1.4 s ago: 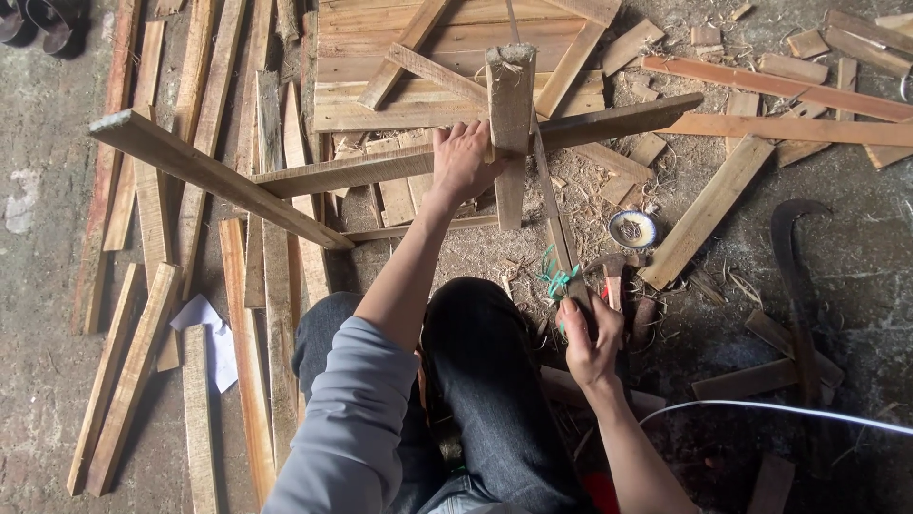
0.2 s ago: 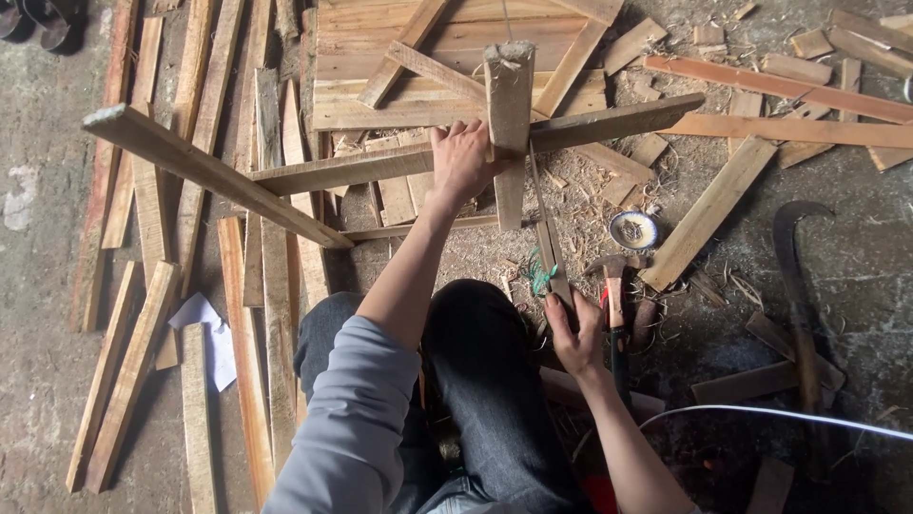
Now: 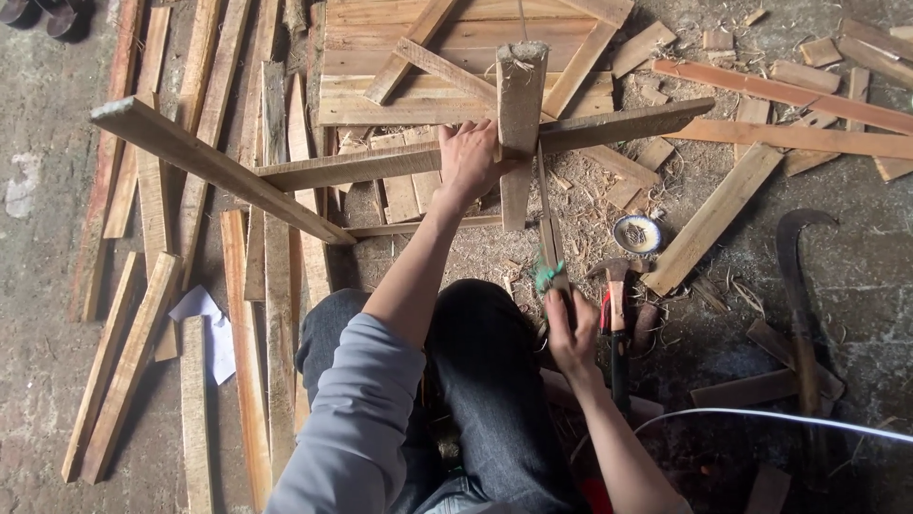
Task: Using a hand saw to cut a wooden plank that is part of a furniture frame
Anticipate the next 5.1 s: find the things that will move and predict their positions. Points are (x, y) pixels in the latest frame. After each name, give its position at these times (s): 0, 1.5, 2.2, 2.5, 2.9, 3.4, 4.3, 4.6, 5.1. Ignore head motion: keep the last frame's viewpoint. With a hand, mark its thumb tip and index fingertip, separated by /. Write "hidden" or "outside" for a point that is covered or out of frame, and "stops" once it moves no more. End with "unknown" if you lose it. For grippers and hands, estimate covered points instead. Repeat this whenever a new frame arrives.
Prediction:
hand saw with green string on its wooden handle: (549, 236) (557, 241) (541, 201) (546, 219) (558, 238) (562, 250) (563, 246) (563, 170) (561, 173)
left hand: (515, 167)/(500, 140) (522, 172)/(507, 142) (522, 169)/(509, 140) (520, 176)/(508, 147) (523, 171)/(510, 142) (525, 173)/(513, 140) (531, 169)/(518, 136) (535, 167)/(520, 136) (533, 174)/(520, 140)
right hand: (549, 290)/(540, 309) (551, 304)/(564, 298) (550, 254)/(541, 274) (551, 271)/(547, 287) (560, 298)/(564, 301) (567, 318)/(566, 315) (564, 309)/(569, 307) (563, 236)/(554, 265) (558, 239)/(552, 273)

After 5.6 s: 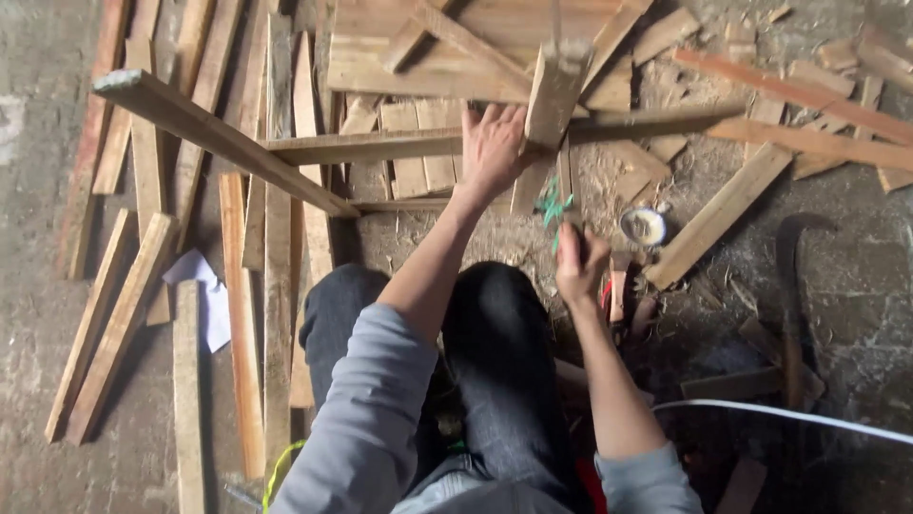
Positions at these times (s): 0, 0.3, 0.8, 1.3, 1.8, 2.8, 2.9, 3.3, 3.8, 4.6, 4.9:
hand saw with green string on its wooden handle: (565, 171) (569, 219) (563, 209) (560, 208) (558, 204) (558, 227) (559, 181) (562, 174) (568, 242) (582, 205) (594, 193)
right hand: (561, 229)/(551, 254) (561, 283)/(568, 286) (565, 275)/(561, 282) (561, 268)/(559, 282) (561, 262)/(559, 274) (554, 280)/(564, 283) (556, 240)/(553, 258) (557, 229)/(549, 250) (566, 320)/(564, 332) (594, 281)/(574, 300) (619, 261)/(592, 277)

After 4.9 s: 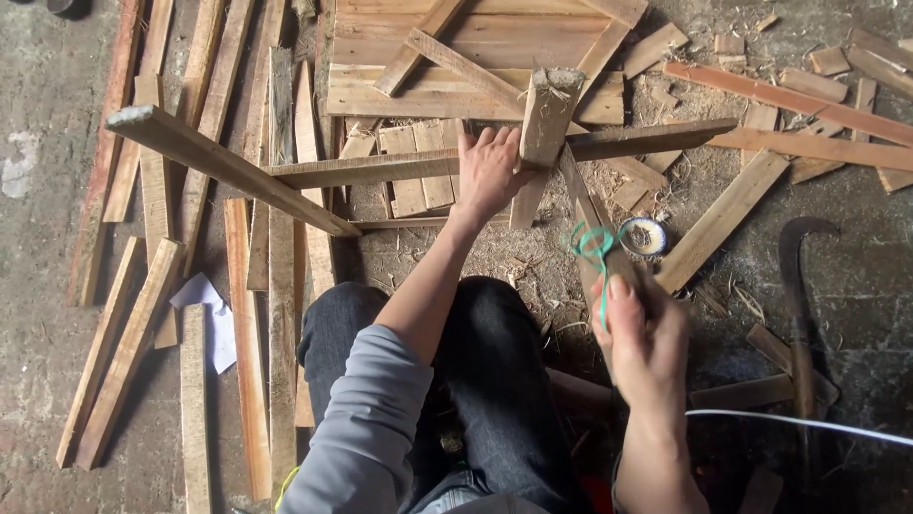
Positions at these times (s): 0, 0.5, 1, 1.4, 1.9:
hand saw with green string on its wooden handle: (592, 221) (752, 201) (723, 240) (718, 246) (747, 249)
left hand: (534, 181)/(518, 150) (542, 170)/(520, 136) (533, 175)/(521, 140) (528, 177)/(514, 144) (500, 174)/(495, 137)
right hand: (617, 289)/(590, 304) (732, 320)/(723, 319) (678, 294)/(684, 307) (649, 312)/(667, 302) (562, 167)/(569, 128)

